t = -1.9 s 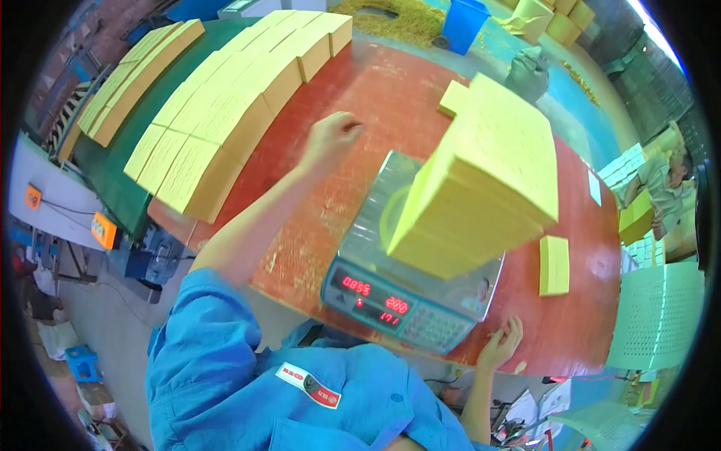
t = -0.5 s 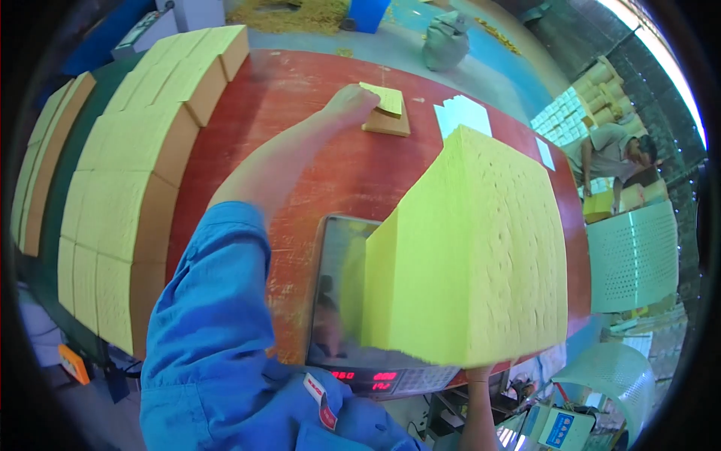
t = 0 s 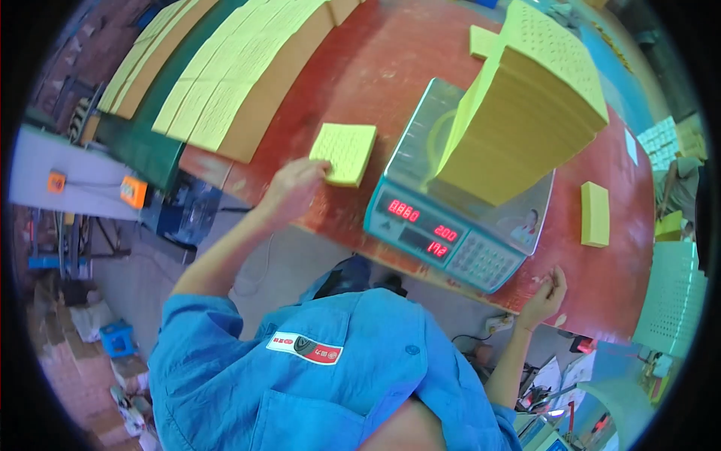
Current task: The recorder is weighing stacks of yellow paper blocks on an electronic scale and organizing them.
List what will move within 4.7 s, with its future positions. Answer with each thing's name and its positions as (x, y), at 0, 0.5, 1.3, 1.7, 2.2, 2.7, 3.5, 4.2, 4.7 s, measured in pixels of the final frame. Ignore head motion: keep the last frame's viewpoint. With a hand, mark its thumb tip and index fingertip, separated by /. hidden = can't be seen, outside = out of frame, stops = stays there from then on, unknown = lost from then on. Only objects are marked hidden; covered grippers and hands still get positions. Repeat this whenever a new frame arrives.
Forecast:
tall yellow paper stack: (518, 113) (518, 113) (518, 113) (518, 113) (518, 113) (518, 113) (518, 113) (461, 133) (474, 167)
thin bundle of yellow paper: (342, 153) (328, 248) (568, 19) (556, 38) (547, 47) hidden hidden (497, 74) (486, 77)
left hand: (318, 182)/(322, 177) (319, 290)/(313, 271) outside (515, 14)/(505, 20) (474, 4)/(460, 28) (273, 201)/(271, 216) (341, 48)/(355, 63) (497, 42)/(489, 74) (442, 59)/(462, 77)
right hand: (548, 280)/(555, 271) (344, 258)/(343, 252) (609, 43)/(599, 32) (594, 61)/(590, 56) (602, 100)/(609, 89) (547, 272)/(548, 263) (568, 242)/(566, 232) (496, 229)/(499, 209) (494, 271)/(477, 255)

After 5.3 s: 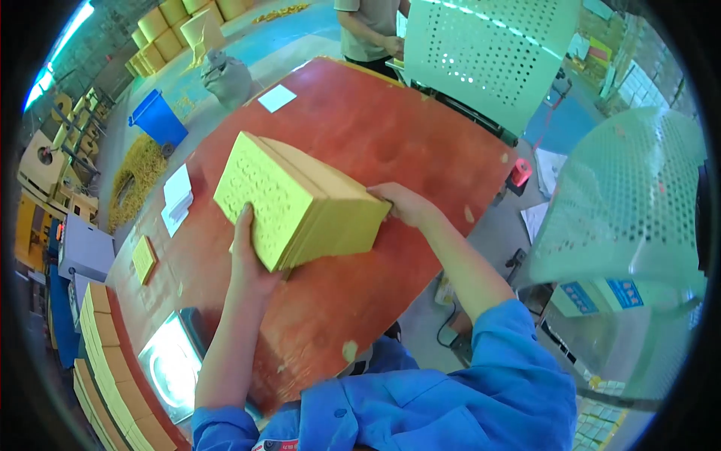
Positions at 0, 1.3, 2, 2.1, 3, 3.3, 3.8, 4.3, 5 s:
tall yellow paper stack: (304, 203) (381, 73) stops
yellow paper block: hidden hidden hidden hidden outside (144, 395) (157, 375) stops
yellow paper block: (125, 413) (125, 413) (125, 413) (125, 413) (125, 413) (125, 413) (132, 405) outside outside
left hand: (244, 209)/(270, 198) (344, 162)/(341, 157) (155, 428)/(140, 425) (160, 430)/(141, 426) (156, 441)/(151, 420) (163, 404)/(178, 392) (136, 397)/(120, 394) outside/(163, 450) outside
right hand: (369, 190)/(362, 203) (425, 162)/(423, 154) outside outside outside/(151, 444) (169, 392)/(140, 379) (163, 444)/(135, 432) (176, 443)/(163, 427) outside/(188, 450)

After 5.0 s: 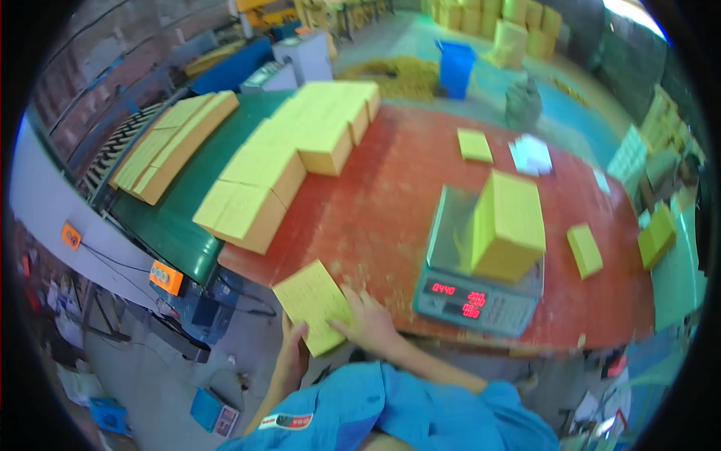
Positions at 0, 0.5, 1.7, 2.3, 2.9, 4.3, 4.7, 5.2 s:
yellow paper block: (315, 307) (471, 224) (525, 191) (522, 199) stops
thin bundle of yellow paper: (474, 144) (474, 144) hidden hidden hidden (473, 141) (449, 145) (382, 197)
left hand: (303, 324)/(296, 300) (389, 232)/(410, 206) (477, 152)/(487, 159) (331, 234)/(322, 225) (326, 300)/(315, 292) (469, 155)/(470, 155) (440, 159)/(440, 159) (370, 216)/(367, 215)
right hand: (331, 322)/(347, 285) (507, 238)/(480, 241) (550, 197)/(534, 195) (580, 267)/(577, 259) (560, 310)/(564, 297) (559, 320)/(566, 313) (553, 321)/(558, 314) (555, 314)/(559, 303)

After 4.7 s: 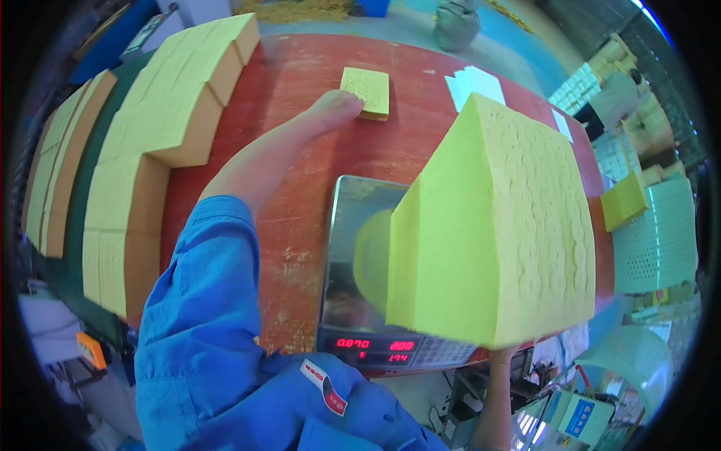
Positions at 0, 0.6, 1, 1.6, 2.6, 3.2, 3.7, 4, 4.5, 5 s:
yellow paper block: (408, 265) (408, 265) (408, 265) (408, 265) (408, 265) (408, 265) (408, 265) (408, 265) (412, 295) (523, 282)
yellow paper block: (490, 231) (490, 231) (490, 231) (490, 231) (490, 231) (490, 231) (490, 231) (490, 231) (442, 281) (554, 252)
thin bundle of yellow paper: (365, 91) (257, 204) (312, 399) (569, 279) (537, 177) hidden hidden hidden (417, 227) (567, 231)
left hand: (351, 112)/(351, 112) (249, 235)/(244, 234) (306, 429)/(309, 427) (467, 304)/(457, 252) (491, 150)/(457, 165) (161, 325)/(176, 322) (180, 267)/(219, 255) (515, 69)/(477, 109) (434, 210)/(414, 220) (574, 239)/(543, 227)
right hand: (506, 321)/(513, 310) (510, 317)/(516, 305) (330, 396)/(318, 388) (615, 313)/(626, 228) (575, 183)/(580, 159) (523, 343)/(521, 334) (519, 293)/(513, 281) (521, 189)/(491, 180) (463, 347)/(446, 334) (559, 301)/(546, 290)

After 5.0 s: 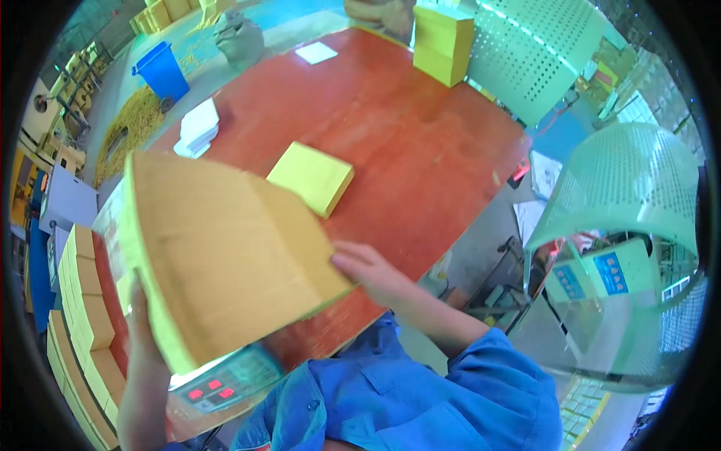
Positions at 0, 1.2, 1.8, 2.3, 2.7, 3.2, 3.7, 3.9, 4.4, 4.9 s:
yellow paper block: (306, 257) (436, 71) (427, 64) stops
yellow paper block: (208, 254) (431, 42) (425, 38) stops
thin bundle of yellow paper: (141, 265) (417, 22) hidden hidden hidden hidden hidden hidden hidden hidden
thin bundle of yellow paper: (127, 295) (127, 295) (127, 295) (127, 295) (127, 295) (127, 295) (141, 246) (139, 261) stops
yellow paper block: (92, 328) (92, 328) (92, 328) (92, 328) (92, 328) (102, 327) (106, 317) (113, 325) (167, 408) (166, 415)
yellow paper block: (81, 283) (81, 283) (81, 283) (81, 283) (81, 283) (81, 283) (83, 267) (88, 276) (128, 348) (135, 355)
left hand: (137, 272)/(169, 254) (423, 22)/(425, 41) (276, 102)/(249, 89) (104, 377)/(104, 376) (87, 299)/(76, 291) (93, 285)/(83, 273) (92, 271)/(82, 260) (97, 280)/(88, 267) (148, 365)/(128, 345) (183, 421)/(148, 408)
right hand: (331, 258)/(316, 254) (429, 184)/(428, 169) (445, 167)/(440, 160) (211, 418)/(192, 407) (205, 424)/(191, 417) (156, 401)/(143, 394) (146, 261)/(146, 254) (129, 273)/(123, 260) (205, 442)/(201, 429) (214, 425)/(210, 424)

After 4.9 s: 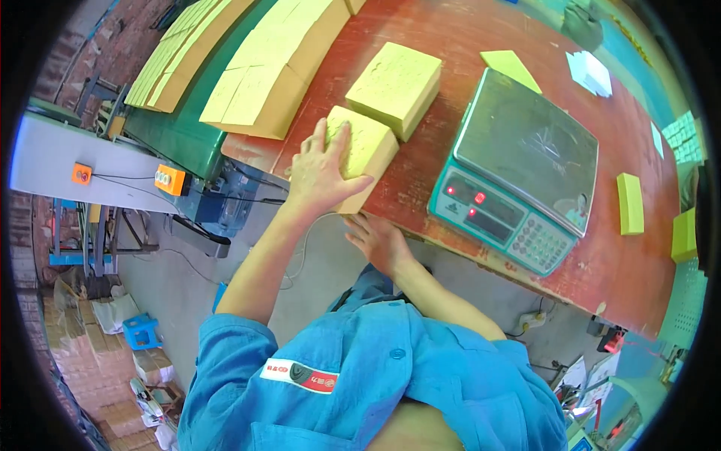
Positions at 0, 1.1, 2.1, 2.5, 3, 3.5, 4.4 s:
yellow paper block: (358, 156) (552, 131) (546, 149) stops
yellow paper block: (394, 88) (394, 88) (335, 195) (382, 176) (559, 76) (563, 102) (577, 173)
left hand: (364, 183)/(342, 126) (433, 113)/(423, 91) (299, 203)/(317, 193) (308, 187)/(348, 163) (585, 34)/(568, 47) (577, 44)/(561, 52) (509, 85)/(520, 77)
right hand: (372, 219)/(355, 210) (556, 179)/(569, 135) (350, 193)/(372, 163) (505, 187)/(492, 162) (615, 108)/(593, 107) (608, 120)/(591, 118) (583, 259)/(593, 253)

